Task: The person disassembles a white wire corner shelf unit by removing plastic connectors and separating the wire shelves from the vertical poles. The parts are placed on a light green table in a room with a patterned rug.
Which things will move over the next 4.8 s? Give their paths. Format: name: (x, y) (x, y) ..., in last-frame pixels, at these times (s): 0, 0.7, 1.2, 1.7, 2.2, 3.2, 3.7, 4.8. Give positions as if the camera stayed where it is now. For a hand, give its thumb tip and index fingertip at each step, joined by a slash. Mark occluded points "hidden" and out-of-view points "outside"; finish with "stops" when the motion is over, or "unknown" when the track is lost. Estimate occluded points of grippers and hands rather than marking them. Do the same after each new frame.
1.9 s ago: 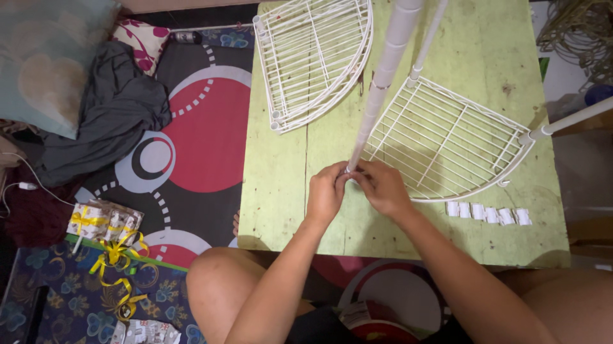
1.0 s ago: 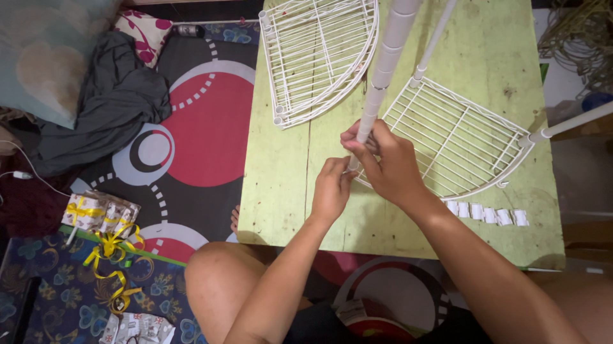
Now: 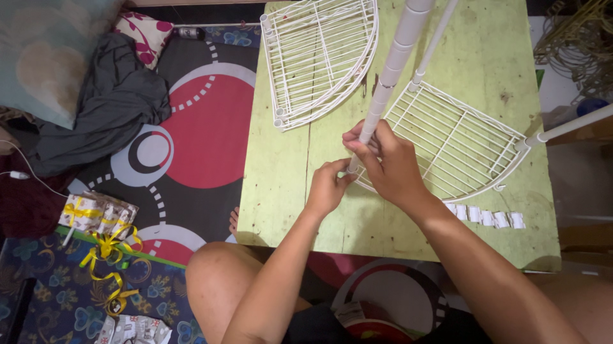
white plastic sleeve connector: (351, 168) (352, 167) (350, 169) (350, 169) (356, 177) (398, 208) (415, 232) (449, 226)
left hand: (354, 177)/(353, 162) (350, 173)/(349, 162) (351, 173)/(344, 165) (352, 174)/(346, 166) (355, 184)/(351, 174) (389, 209)/(398, 199) (413, 239)/(419, 229) (407, 240)/(407, 231)
right hand: (354, 143)/(355, 132) (354, 144)/(355, 133) (351, 164)/(353, 151) (355, 172)/(359, 159) (363, 181)/(367, 172) (411, 228)/(417, 220) (420, 250)/(426, 246) (447, 240)/(455, 234)

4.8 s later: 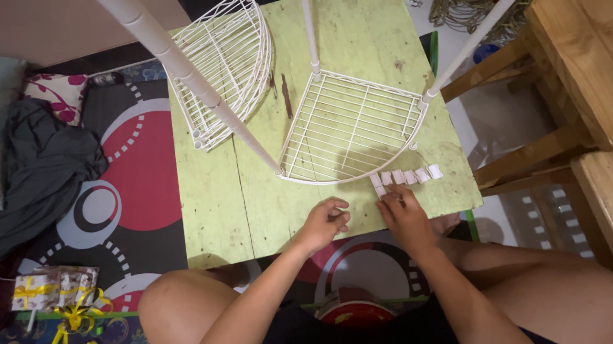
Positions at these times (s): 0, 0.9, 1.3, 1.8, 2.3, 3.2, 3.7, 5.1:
white plastic sleeve connector: (427, 97) (427, 97) (423, 97) (421, 98) (419, 99) (444, 101) (368, 177) (384, 194)
left hand: (347, 216)/(347, 207) (409, 112)/(413, 89) (423, 97)/(426, 85) (421, 96)/(420, 88) (413, 97)/(414, 91) (385, 127)/(390, 119) (364, 187)/(363, 170) (379, 199)/(380, 191)
right hand: (377, 204)/(383, 197) (431, 96)/(437, 81) (425, 99)/(429, 90) (425, 97)/(431, 90) (423, 99)/(431, 89) (438, 104)/(449, 94) (375, 182)/(378, 175) (387, 200)/(392, 189)

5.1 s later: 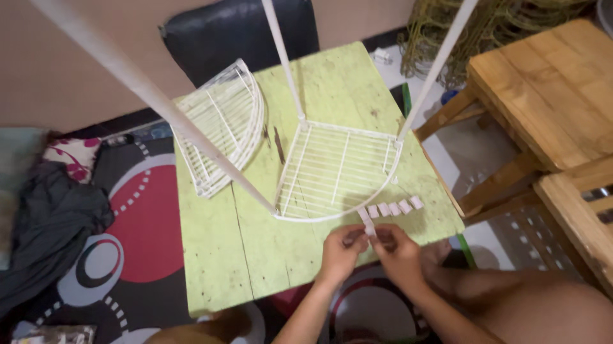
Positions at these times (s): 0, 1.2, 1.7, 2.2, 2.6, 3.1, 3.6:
left hand: (365, 236)/(366, 228) (361, 240)/(359, 228) (353, 233)/(349, 225) (293, 152)/(292, 146) (292, 145)/(295, 135) (294, 146)/(298, 135) (298, 139)/(298, 132)
right hand: (373, 236)/(377, 227) (377, 233)/(383, 229) (378, 231)/(384, 228) (330, 159)/(333, 151) (300, 139)/(307, 129) (298, 135)/(303, 128) (304, 137)/(302, 129)

